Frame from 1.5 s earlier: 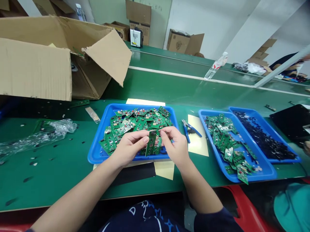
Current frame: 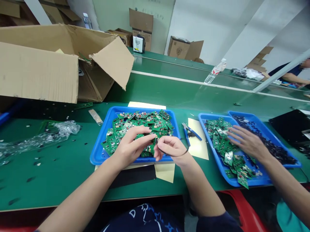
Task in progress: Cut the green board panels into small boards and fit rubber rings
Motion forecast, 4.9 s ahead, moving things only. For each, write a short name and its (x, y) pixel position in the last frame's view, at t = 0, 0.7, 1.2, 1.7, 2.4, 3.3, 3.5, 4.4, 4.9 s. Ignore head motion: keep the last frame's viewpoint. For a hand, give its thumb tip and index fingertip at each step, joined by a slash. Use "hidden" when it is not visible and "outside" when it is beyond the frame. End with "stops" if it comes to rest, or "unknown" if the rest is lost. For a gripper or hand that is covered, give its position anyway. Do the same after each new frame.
thin black rubber strip: (178, 155) (169, 165) (165, 159) (161, 106) (205, 106) hidden hidden (152, 140) (152, 137)
left hand: (148, 142)/(156, 138) (152, 144)/(163, 135) (152, 147)/(160, 142) (149, 138)/(148, 135) (136, 126)/(132, 118) (144, 139)/(147, 139) (148, 142)/(150, 132) (150, 141)/(146, 138) (153, 144)/(150, 142)
right hand: (158, 142)/(156, 150) (154, 145)/(159, 149) (156, 149)/(159, 152) (158, 138)/(167, 117) (200, 124)/(214, 110) (152, 135)/(159, 117) (156, 135)/(163, 117) (159, 141)/(154, 141) (155, 140)/(154, 138)

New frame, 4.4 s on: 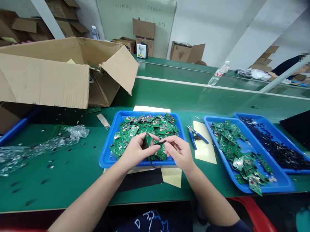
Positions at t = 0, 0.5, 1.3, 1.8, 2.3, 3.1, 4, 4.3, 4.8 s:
small green circuit board: (148, 140) (147, 142) (153, 154) (152, 157) (153, 158) (154, 156) (158, 141) (159, 141) (160, 143)
thin black rubber strip: (159, 143) (159, 140) (171, 166) (170, 168) (171, 169) (163, 142) (169, 141) (173, 158) (175, 156)
left hand: (158, 144)/(153, 141) (161, 147)/(157, 145) (163, 149)/(162, 155) (162, 149)/(162, 159) (161, 149)/(161, 159) (161, 145)/(159, 161) (156, 142)/(163, 131) (152, 142)/(162, 133) (161, 149)/(163, 140)
right hand: (166, 144)/(161, 144) (162, 143)/(161, 141) (162, 148)/(166, 153) (162, 149)/(166, 155) (162, 149)/(166, 155) (166, 142)/(160, 143) (166, 147)/(160, 145) (167, 141)/(161, 146) (163, 145)/(164, 152)

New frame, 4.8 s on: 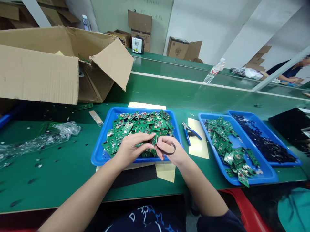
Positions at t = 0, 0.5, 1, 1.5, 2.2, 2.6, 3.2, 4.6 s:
small green circuit board: (154, 140) (151, 134) (151, 134) (152, 145) (152, 150) (157, 142) stops
thin black rubber strip: (169, 153) (166, 150) (167, 151) (159, 142) (160, 138) (164, 134) (170, 150) (157, 139)
left hand: (155, 146)/(157, 137) (151, 138)/(150, 130) (150, 138)/(150, 130) (155, 145)/(157, 139) (156, 147)/(157, 147) (155, 146)/(158, 138) (150, 142)/(156, 135) (153, 145)/(162, 136)
right hand: (156, 142)/(157, 149) (155, 139)/(154, 138) (158, 140)/(158, 143) (156, 138)/(158, 143) (167, 135)/(162, 131) (163, 139)/(162, 143) (162, 139)/(159, 147) (157, 143)/(160, 147)

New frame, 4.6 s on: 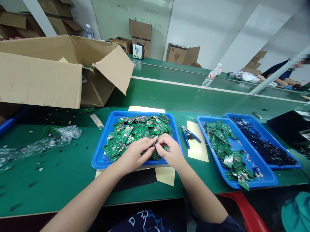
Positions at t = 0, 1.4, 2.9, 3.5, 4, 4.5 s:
small green circuit board: hidden hidden (142, 141) (145, 143) (147, 148) (147, 153)
thin black rubber strip: (157, 142) hidden hidden hidden (163, 137) (159, 139)
left hand: (153, 148)/(161, 139) (154, 140)/(157, 135) (151, 144)/(143, 150) (153, 146)/(146, 151) (153, 143)/(153, 148) (156, 147)/(156, 153)
right hand: (157, 146)/(160, 150) (219, 131)/(230, 123) (156, 150)/(150, 145) (160, 143)/(157, 134) (164, 141)/(164, 142) (156, 149)/(158, 152)

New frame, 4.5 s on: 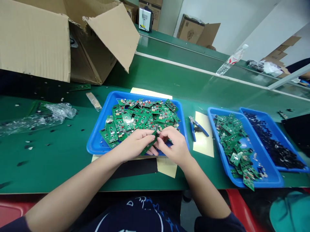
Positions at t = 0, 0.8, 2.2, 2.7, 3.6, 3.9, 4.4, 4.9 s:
small green circuit board: (150, 143) (148, 141) (159, 134) (159, 134) (157, 137) (155, 140) (163, 140) (163, 137)
thin black rubber strip: (165, 128) (158, 130) (165, 131) (163, 141) (162, 131) (165, 129) (170, 130) (170, 131)
left hand: (160, 138)/(160, 144) (155, 130)/(159, 139) (160, 137)/(162, 126) (153, 131)/(162, 124) (161, 137)/(165, 129) (160, 139)/(164, 136) (161, 145)/(166, 135) (160, 142)/(164, 132)
right hand: (160, 139)/(162, 144) (160, 136)/(164, 127) (167, 137)/(161, 135) (163, 138)/(164, 142) (163, 135)/(163, 134) (169, 131)/(167, 134) (174, 129)/(172, 129) (171, 135)/(171, 138)

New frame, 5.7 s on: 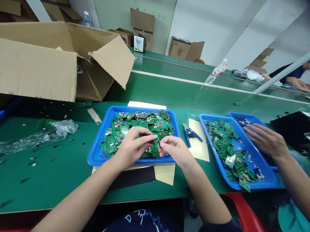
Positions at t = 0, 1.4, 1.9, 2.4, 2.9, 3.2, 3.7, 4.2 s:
small green circuit board: (156, 144) (153, 146) (156, 143) (156, 144) (153, 153) (153, 151) (162, 142) hidden
left hand: (150, 141)/(158, 138) (156, 144)/(158, 139) (155, 146)/(157, 136) (157, 152)/(160, 139) (158, 147)/(161, 149) (157, 147)/(160, 146) (155, 143)/(159, 149) (100, 178)/(96, 184)
right hand: (160, 145)/(161, 148) (159, 143)/(158, 142) (161, 147)/(162, 151) (158, 146)/(161, 150) (158, 145)/(160, 144) (162, 140)/(162, 136) (169, 134)/(169, 139) (235, 142)/(234, 142)

